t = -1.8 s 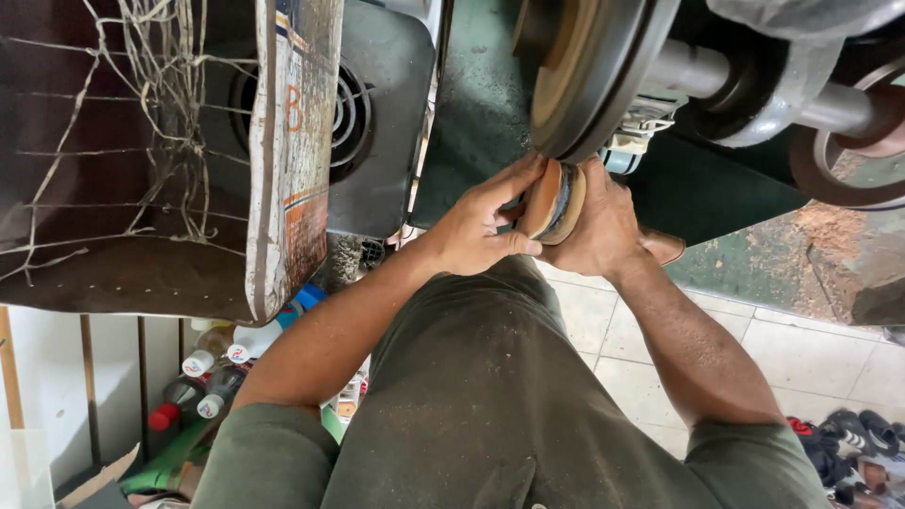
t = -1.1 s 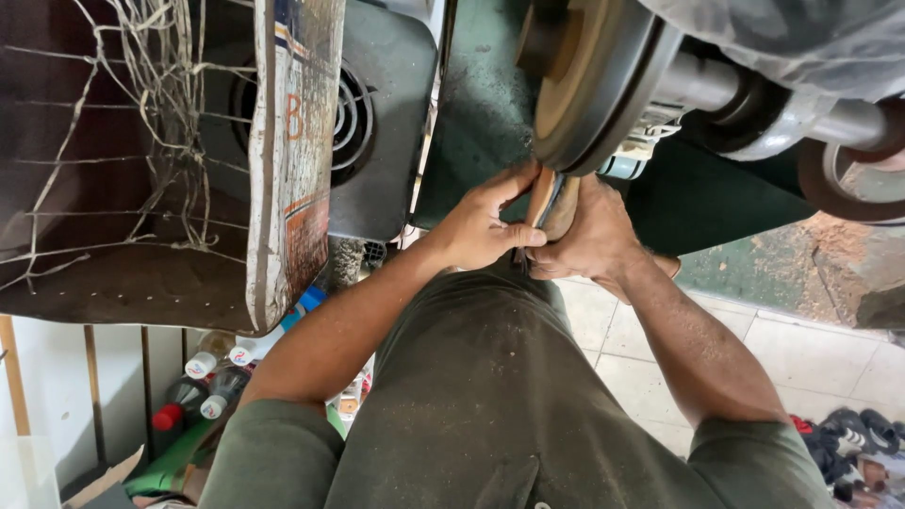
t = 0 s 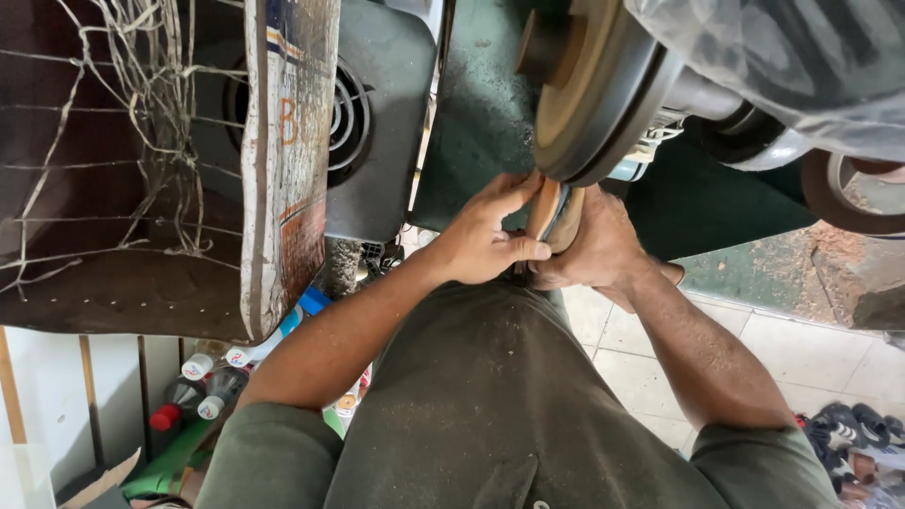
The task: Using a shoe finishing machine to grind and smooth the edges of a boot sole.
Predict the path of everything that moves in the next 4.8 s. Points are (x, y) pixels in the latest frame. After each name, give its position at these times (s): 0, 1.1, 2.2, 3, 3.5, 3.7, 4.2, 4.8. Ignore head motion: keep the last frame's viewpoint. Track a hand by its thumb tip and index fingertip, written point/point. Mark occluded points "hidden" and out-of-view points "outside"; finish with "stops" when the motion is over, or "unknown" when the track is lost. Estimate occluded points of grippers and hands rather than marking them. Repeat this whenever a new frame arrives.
brown leather ankle boot: (561, 223) (563, 226) (542, 253) (560, 310) (551, 315) (552, 301) (550, 328) (559, 311)
left hand: (550, 253)/(541, 173) (544, 259)/(545, 185) (532, 288)/(532, 200) (550, 221)/(541, 163) (547, 250)/(539, 176) (549, 220)/(537, 162) (554, 233)/(541, 171) (561, 200)/(543, 158)
right hand: (524, 275)/(556, 195) (539, 246)/(575, 173) (501, 302)/(545, 192) (517, 280)/(530, 189) (515, 304)/(532, 186) (512, 274)/(529, 204) (510, 292)/(519, 210) (527, 256)/(529, 195)

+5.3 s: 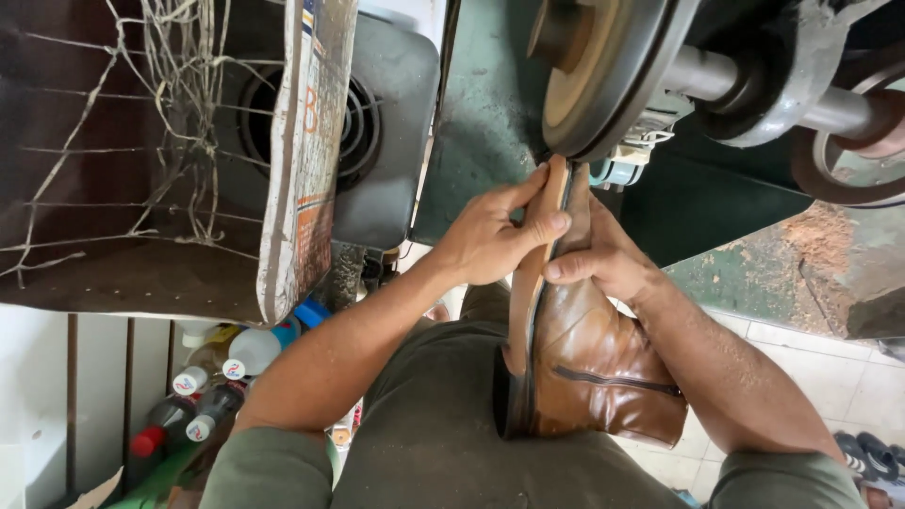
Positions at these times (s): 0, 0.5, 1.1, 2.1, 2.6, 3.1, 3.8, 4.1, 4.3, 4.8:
brown leather ankle boot: (573, 320) (578, 303) (577, 337) (597, 329) (610, 325) (612, 354) (615, 321) (620, 358) (623, 362) (619, 316)
left hand: (575, 215)/(551, 167) (575, 185)/(549, 160) (581, 228)/(557, 170) (566, 252)/(551, 161) (574, 217)/(544, 157) (585, 259)/(549, 175) (592, 197)/(548, 158) (601, 251)/(555, 170) (600, 259)/(552, 174) (599, 190)/(552, 155)
right hand: (534, 279)/(531, 209) (541, 251)/(536, 196) (538, 297)/(538, 182) (575, 195)/(573, 145) (580, 163)/(564, 173) (573, 185)/(570, 147) (575, 184)/(563, 196) (588, 181)/(566, 164) (585, 182)/(564, 154) (587, 173)/(577, 179)

